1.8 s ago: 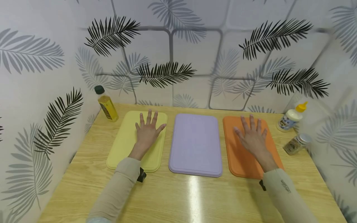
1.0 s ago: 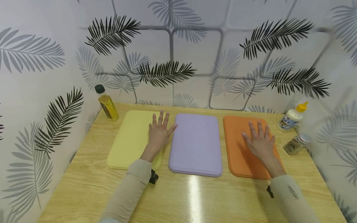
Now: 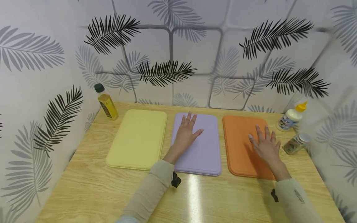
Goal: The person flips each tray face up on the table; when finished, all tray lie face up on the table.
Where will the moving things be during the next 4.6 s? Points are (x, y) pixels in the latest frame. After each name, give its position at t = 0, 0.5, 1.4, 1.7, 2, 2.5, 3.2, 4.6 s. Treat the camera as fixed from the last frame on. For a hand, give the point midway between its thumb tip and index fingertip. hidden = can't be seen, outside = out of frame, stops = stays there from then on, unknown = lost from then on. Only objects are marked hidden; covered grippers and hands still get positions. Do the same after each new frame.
left hand: (198, 121) (212, 121) (228, 128) (228, 130) (228, 132) (230, 135) (229, 144) (230, 146)
right hand: (248, 129) (252, 129) (258, 132) (258, 132) (259, 133) (259, 134) (258, 135) (266, 134)

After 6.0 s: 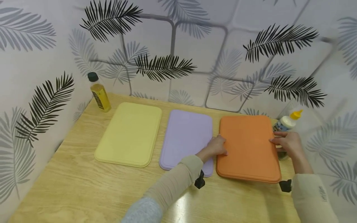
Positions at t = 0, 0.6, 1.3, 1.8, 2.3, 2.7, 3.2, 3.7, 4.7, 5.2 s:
orange tray: (248, 147) (249, 145) (250, 143) (250, 141) (250, 140) (249, 138) (249, 137) (249, 136) (246, 139) (244, 141)
left hand: (224, 145) (226, 145) (228, 149) (232, 150) (235, 152) (239, 150) (246, 147) (249, 144) (244, 143) (240, 143)
right hand: (264, 135) (266, 129) (266, 125) (264, 121) (264, 118) (262, 115) (259, 111) (255, 111) (242, 113) (235, 115)

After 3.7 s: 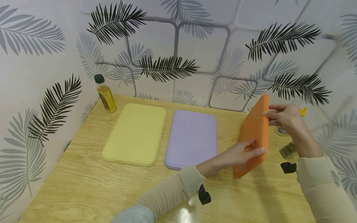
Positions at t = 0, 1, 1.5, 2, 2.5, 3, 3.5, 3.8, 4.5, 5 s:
orange tray: (254, 134) (251, 138) (249, 139) (248, 141) (247, 143) (245, 144) (244, 145) (244, 145) (244, 147) (248, 150)
left hand: (254, 141) (249, 141) (245, 141) (240, 143) (235, 145) (230, 147) (227, 146) (226, 146) (225, 143) (224, 140)
right hand: (259, 109) (246, 111) (239, 114) (235, 116) (230, 119) (247, 130) (254, 146) (253, 150) (257, 153) (264, 155)

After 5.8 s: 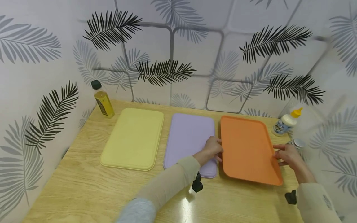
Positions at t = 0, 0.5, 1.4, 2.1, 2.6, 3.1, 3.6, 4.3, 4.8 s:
left hand: (220, 144) (222, 145) (221, 147) (221, 147) (219, 144) (192, 129) (175, 129) (175, 134) (176, 136)
right hand: (268, 148) (268, 148) (266, 151) (267, 151) (267, 147) (249, 141) (224, 135) (209, 138) (210, 138)

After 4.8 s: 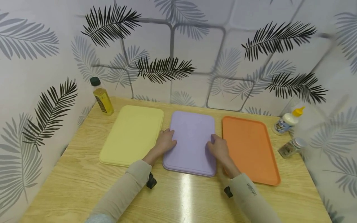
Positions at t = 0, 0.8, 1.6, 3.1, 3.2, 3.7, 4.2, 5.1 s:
lavender tray: (191, 142) (191, 141) (192, 138) (194, 137) (194, 137) (194, 135) (195, 133) (194, 129)
left hand: (175, 134) (175, 133) (174, 132) (175, 140) (176, 142) (177, 153) (180, 154) (181, 156)
right hand: (210, 136) (210, 136) (212, 126) (213, 121) (213, 120) (213, 118) (211, 114) (206, 106)

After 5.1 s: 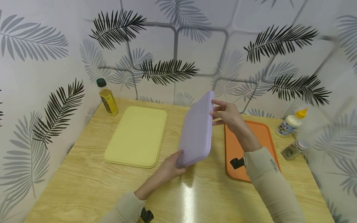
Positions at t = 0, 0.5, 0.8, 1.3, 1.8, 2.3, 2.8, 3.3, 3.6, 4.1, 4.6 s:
lavender tray: (197, 130) (195, 128) (193, 126) (192, 128) (192, 128) (192, 130) (192, 131) (191, 133) (190, 134) (191, 135) (192, 140)
left hand: (184, 156) (187, 156) (187, 153) (187, 142) (188, 139) (186, 138) (179, 138) (171, 137) (169, 137) (167, 137) (169, 131)
right hand: (209, 107) (200, 103) (197, 102) (193, 102) (190, 102) (189, 104) (195, 110) (210, 133) (210, 135) (212, 137) (214, 140)

